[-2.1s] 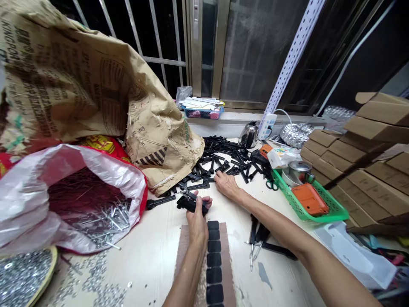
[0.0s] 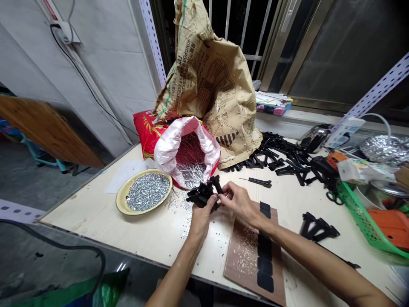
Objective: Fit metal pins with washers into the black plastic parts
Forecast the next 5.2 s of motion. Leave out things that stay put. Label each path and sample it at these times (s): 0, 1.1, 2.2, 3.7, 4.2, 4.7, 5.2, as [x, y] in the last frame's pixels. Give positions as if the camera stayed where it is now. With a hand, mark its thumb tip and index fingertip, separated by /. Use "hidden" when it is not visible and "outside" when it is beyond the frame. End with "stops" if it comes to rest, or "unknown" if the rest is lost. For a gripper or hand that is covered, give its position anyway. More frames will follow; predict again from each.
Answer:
bunch of black plastic parts: [202, 195] [165, 214] [185, 210] [177, 206] [186, 206] [175, 206] [182, 200]
small bunch of metal pins: hidden [208, 185] [194, 187] [198, 186] [201, 180] [193, 177] hidden
left hand: [215, 196]/[212, 191] [183, 215]/[175, 208] [198, 215]/[194, 209] [190, 211]/[184, 203] [197, 212]/[193, 206] [191, 212]/[185, 202] [197, 207]/[190, 198]
right hand: [223, 193]/[223, 193] [213, 187]/[211, 185] [196, 191]/[199, 179] [199, 190]/[201, 191] [208, 177]/[204, 178] [194, 175]/[195, 175] unknown

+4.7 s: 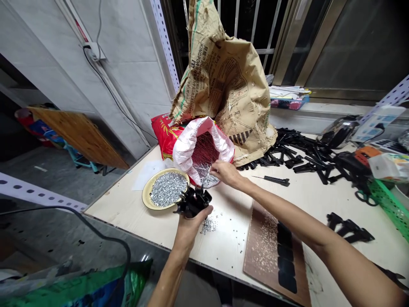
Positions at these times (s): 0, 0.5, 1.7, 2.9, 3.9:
bunch of black plastic parts: [194, 201] [201, 196] [204, 197] [205, 192] [236, 172]
small bunch of metal pins: [208, 174] hidden [206, 168] [195, 178] hidden
left hand: [210, 207]/[203, 198] [215, 203]/[207, 195] [210, 206]/[207, 205] [219, 201]/[214, 191] unknown

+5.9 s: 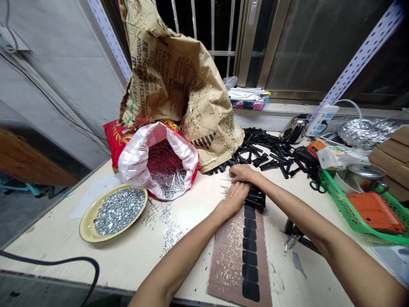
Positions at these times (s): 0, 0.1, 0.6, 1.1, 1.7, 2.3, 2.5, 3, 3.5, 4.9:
bunch of black plastic parts: [254, 198] [251, 197] [241, 180] stops
black plastic part with metal pin: hidden hidden [249, 165] [239, 222] [226, 228] [237, 226] [240, 226] [244, 227] [251, 226] [253, 228]
small metal washer: hidden hidden hidden hidden [198, 219] [206, 217] [208, 218] [213, 218] [214, 221] [219, 220]
left hand: [246, 195]/[252, 188] [244, 193]/[248, 187] [223, 198]/[225, 189] [189, 230]/[188, 236] [198, 220]/[200, 216] [206, 219]/[205, 216] [209, 218]/[208, 216] [213, 218]/[213, 217] [217, 222]/[213, 225] [222, 221]/[218, 224]
right hand: [229, 176]/[234, 176] [226, 174]/[231, 176] [244, 166]/[241, 161] [234, 222]/[227, 218] [214, 227]/[203, 219] [221, 225]/[213, 219] [223, 223]/[217, 220] [225, 223]/[221, 220] [227, 224]/[223, 222] [228, 224]/[227, 224]

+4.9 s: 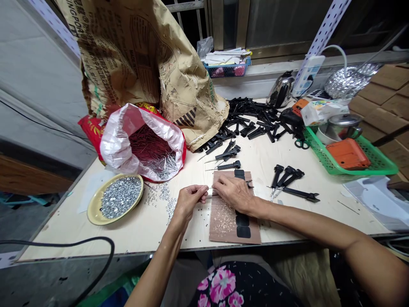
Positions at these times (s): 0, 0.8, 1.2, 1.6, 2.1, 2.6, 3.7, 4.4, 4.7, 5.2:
black plastic part with metal pin: [236, 187] [235, 190] [254, 179] [258, 172] [261, 177] [263, 182] [300, 178] stops
black plastic part with metal pin: [229, 165] [229, 165] [229, 165] [229, 165] [229, 165] [229, 165] [227, 167] [230, 159] [231, 166] [219, 186]
small metal washer: hidden hidden hidden hidden hidden hidden hidden hidden [182, 199] [193, 184]
left hand: [210, 187]/[208, 191] [211, 188]/[209, 192] [220, 184]/[220, 181] [231, 195]/[228, 180] [230, 193]/[227, 181] [230, 193]/[227, 181] [225, 198]/[227, 188] [180, 204]/[184, 202] [182, 200]/[184, 201] [192, 186]/[191, 185]
right hand: [216, 189]/[217, 190] [216, 189]/[216, 191] [242, 178]/[241, 179] [248, 171]/[247, 172] unknown

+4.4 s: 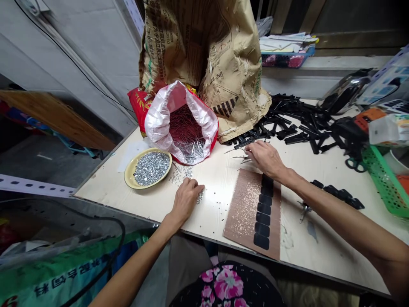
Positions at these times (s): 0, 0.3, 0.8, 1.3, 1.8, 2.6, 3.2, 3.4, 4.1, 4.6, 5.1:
black plastic part with metal pin: [261, 159] [262, 167] [246, 184] [251, 185] [254, 186] [263, 191] [263, 191] [263, 191] [307, 194] [309, 188] [302, 214]
small metal washer: hidden [205, 186] [222, 175] [226, 175] [227, 176] [230, 180] [230, 181] [231, 181] hidden hidden hidden
left hand: [202, 189]/[205, 189] [205, 187]/[206, 188] [221, 176]/[219, 175] [224, 176]/[223, 175] [226, 176]/[224, 176] [231, 183]/[229, 179] [231, 184]/[229, 181] [233, 183]/[230, 180] [254, 193]/[251, 178] [254, 198]/[255, 183] [255, 198]/[254, 182]
right hand: [246, 153]/[247, 153] [249, 164]/[243, 161] [233, 181]/[225, 176] [237, 181]/[230, 177] [238, 181]/[231, 178] [240, 186]/[238, 185] [242, 187]/[237, 184] [242, 187]/[238, 184] [286, 184]/[282, 183] [285, 196]/[282, 200] [284, 199]/[279, 204]

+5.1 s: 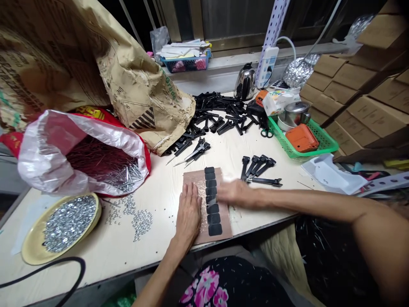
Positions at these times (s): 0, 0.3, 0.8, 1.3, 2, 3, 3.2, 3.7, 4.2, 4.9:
black plastic part with metal pin: [231, 195] [231, 194] [249, 191] hidden hidden [267, 176] stops
black plastic part with metal pin: [197, 152] [197, 152] [197, 152] [202, 157] [202, 157] [189, 193] [191, 193] [202, 191] [208, 188] [209, 189]
small metal washer: hidden hidden hidden hidden hidden [147, 200] [150, 201] [162, 198] [170, 197] [174, 197]
left hand: [200, 198]/[197, 184] [200, 198]/[198, 185] [198, 200]/[196, 187] [192, 207]/[193, 193] [142, 217]/[149, 214] [144, 203]/[146, 202] [148, 203]/[149, 201] [160, 200]/[161, 197] [169, 199]/[171, 198] [174, 199]/[175, 198]
right hand: [219, 189]/[221, 193] [220, 194]/[223, 197] [234, 195]/[233, 197] [188, 165]/[189, 164] [178, 166]/[175, 163] [160, 202]/[154, 200] [163, 201]/[158, 199] [174, 198]/[173, 197] [182, 196]/[182, 197] [186, 196]/[183, 197]

